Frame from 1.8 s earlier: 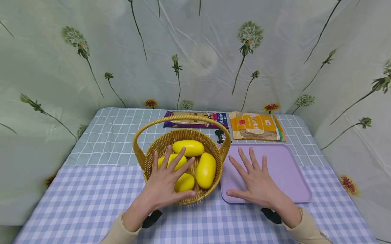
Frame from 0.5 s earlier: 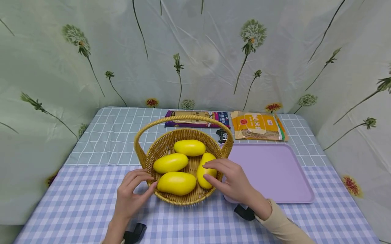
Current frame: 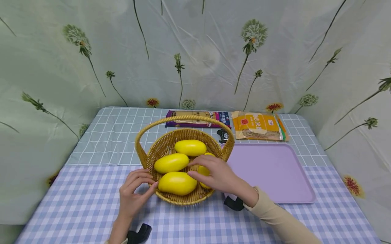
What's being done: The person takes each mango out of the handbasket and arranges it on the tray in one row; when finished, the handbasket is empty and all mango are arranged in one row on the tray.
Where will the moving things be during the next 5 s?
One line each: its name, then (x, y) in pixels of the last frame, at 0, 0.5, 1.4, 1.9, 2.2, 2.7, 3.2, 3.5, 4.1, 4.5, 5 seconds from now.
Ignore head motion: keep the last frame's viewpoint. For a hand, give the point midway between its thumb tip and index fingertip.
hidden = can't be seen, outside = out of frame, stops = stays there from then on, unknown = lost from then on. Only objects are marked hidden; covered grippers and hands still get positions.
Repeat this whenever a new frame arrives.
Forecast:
yellow mango: (177, 183) (177, 183) (176, 184) (176, 186) (177, 188) (181, 180) (190, 169) (197, 168) (214, 169) (231, 172) (243, 170)
right hand: (186, 172) (177, 176) (174, 181) (172, 184) (172, 186) (177, 177) (187, 168) (194, 166) (214, 169) (232, 171) (245, 167)

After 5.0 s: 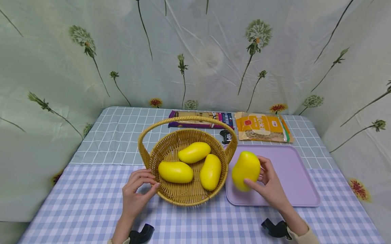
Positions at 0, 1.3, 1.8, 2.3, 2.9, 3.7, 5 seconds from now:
right hand: (247, 169) (244, 168) (242, 167) (242, 165) (243, 165) (250, 164) (225, 168)

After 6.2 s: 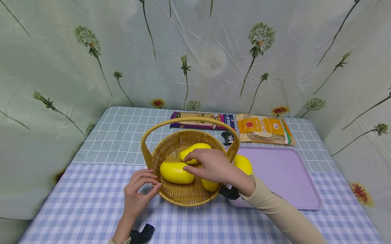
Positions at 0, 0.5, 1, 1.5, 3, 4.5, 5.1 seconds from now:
yellow mango: (177, 172) (177, 172) (176, 172) (176, 173) (183, 173) (245, 175) (264, 166)
right hand: (182, 167) (173, 166) (171, 170) (170, 172) (176, 173) (246, 172) (267, 163)

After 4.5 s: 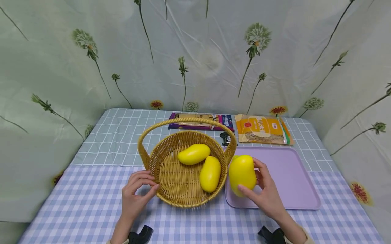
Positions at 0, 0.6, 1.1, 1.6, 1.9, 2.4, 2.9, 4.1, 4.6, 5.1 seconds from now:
yellow mango: (243, 175) (261, 167) (265, 167) (264, 170) (263, 171) (261, 172) stops
right hand: (243, 172) (265, 163) (269, 161) (267, 164) (267, 165) (265, 165) (265, 166) (266, 166) (268, 164) (250, 169)

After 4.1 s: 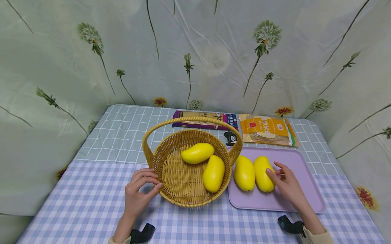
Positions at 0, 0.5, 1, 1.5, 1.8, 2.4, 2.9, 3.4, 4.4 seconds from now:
yellow mango: (214, 174) (214, 174) (214, 174) (214, 174) (214, 174) (214, 174) (212, 174) (211, 174) (205, 177)
right hand: (271, 168) (273, 165) (255, 171) (228, 174) (211, 173) (202, 166) (204, 170) (204, 169) (196, 171)

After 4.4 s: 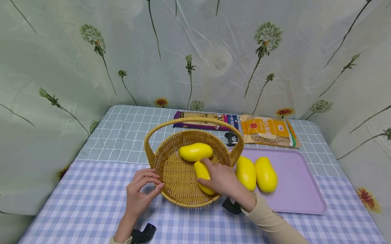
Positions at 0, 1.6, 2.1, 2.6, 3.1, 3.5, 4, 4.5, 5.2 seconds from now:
yellow mango: (206, 178) (202, 171) (204, 172) (218, 173) (234, 173) (247, 171) (270, 165) (287, 163) (293, 165)
right hand: (197, 171) (197, 168) (201, 170) (218, 172) (236, 173) (250, 170) (275, 163) (293, 159) (299, 160)

